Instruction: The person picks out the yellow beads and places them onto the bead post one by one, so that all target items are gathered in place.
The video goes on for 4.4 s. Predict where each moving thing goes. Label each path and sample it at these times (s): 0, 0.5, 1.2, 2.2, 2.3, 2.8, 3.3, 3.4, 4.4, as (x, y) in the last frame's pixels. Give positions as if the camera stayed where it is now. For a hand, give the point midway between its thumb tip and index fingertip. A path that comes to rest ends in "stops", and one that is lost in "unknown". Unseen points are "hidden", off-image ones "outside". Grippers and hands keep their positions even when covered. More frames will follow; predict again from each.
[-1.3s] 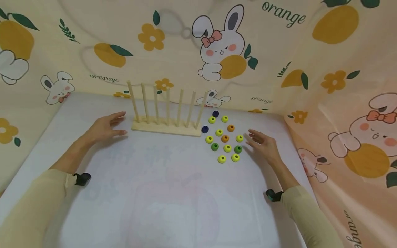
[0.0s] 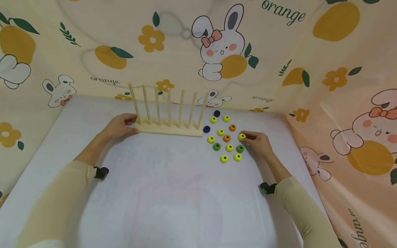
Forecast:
yellow bead: (242, 137) (241, 132) (241, 120) (232, 103) (229, 101) (218, 93) (209, 88) (205, 87) (180, 82)
right hand: (244, 136) (244, 131) (243, 120) (235, 103) (233, 101) (221, 93) (212, 88) (209, 87) (183, 82)

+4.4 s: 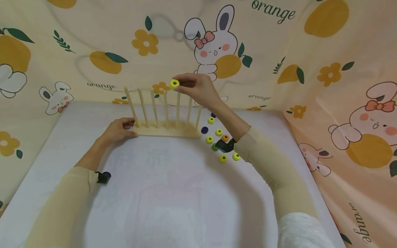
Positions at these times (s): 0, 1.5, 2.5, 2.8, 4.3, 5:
yellow bead: (175, 84) (133, 80) (125, 86) (125, 90) (138, 126) (138, 126)
right hand: (178, 84) (138, 80) (129, 86) (130, 90) (160, 72) (189, 75)

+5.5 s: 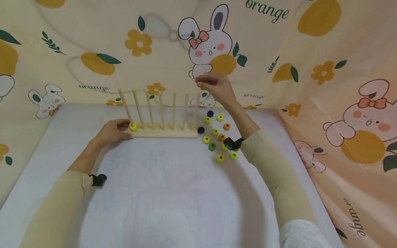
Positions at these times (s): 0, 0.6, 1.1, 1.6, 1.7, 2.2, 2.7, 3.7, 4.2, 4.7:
yellow bead: (220, 118) (220, 118) (220, 118) (220, 118) (220, 118) (220, 118) (220, 117) (222, 112) (225, 111) (224, 105)
right hand: (201, 82) (215, 93) (223, 102) (228, 109) (228, 110) (226, 114) (224, 117) (226, 112) (229, 111) (227, 105)

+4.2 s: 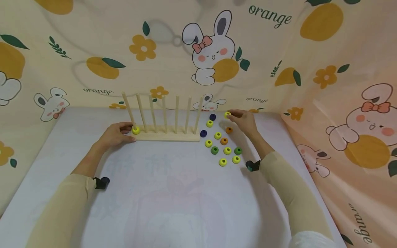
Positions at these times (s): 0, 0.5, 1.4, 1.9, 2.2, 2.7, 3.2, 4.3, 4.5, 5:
yellow bead: (228, 114) (226, 108) (222, 96) (215, 91) (208, 88) (197, 86) (187, 85) (165, 87) (159, 87) (148, 87)
right hand: (231, 114) (230, 108) (226, 95) (219, 91) (212, 89) (201, 86) (191, 86) (169, 87) (163, 87) (152, 88)

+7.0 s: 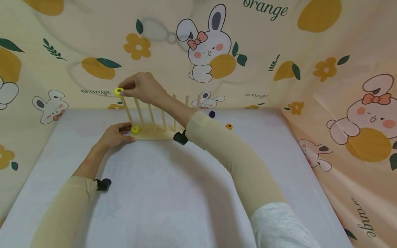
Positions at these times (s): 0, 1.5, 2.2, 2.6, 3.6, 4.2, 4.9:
yellow bead: (119, 92) (134, 127) stops
right hand: (123, 91) (128, 88) (157, 82) (173, 82) (212, 98) (230, 121) (242, 143)

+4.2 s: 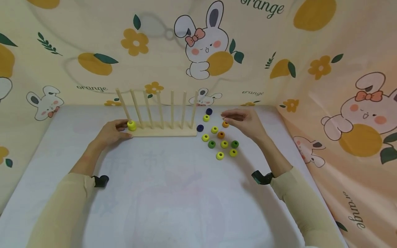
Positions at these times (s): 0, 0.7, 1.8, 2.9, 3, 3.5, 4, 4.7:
yellow bead: (233, 153) (233, 153) (233, 154) (235, 153) (234, 152) (235, 140) (229, 129) (221, 108)
right hand: (227, 118) (239, 140) (238, 154) (236, 153) (237, 152) (237, 140) (231, 129) (224, 109)

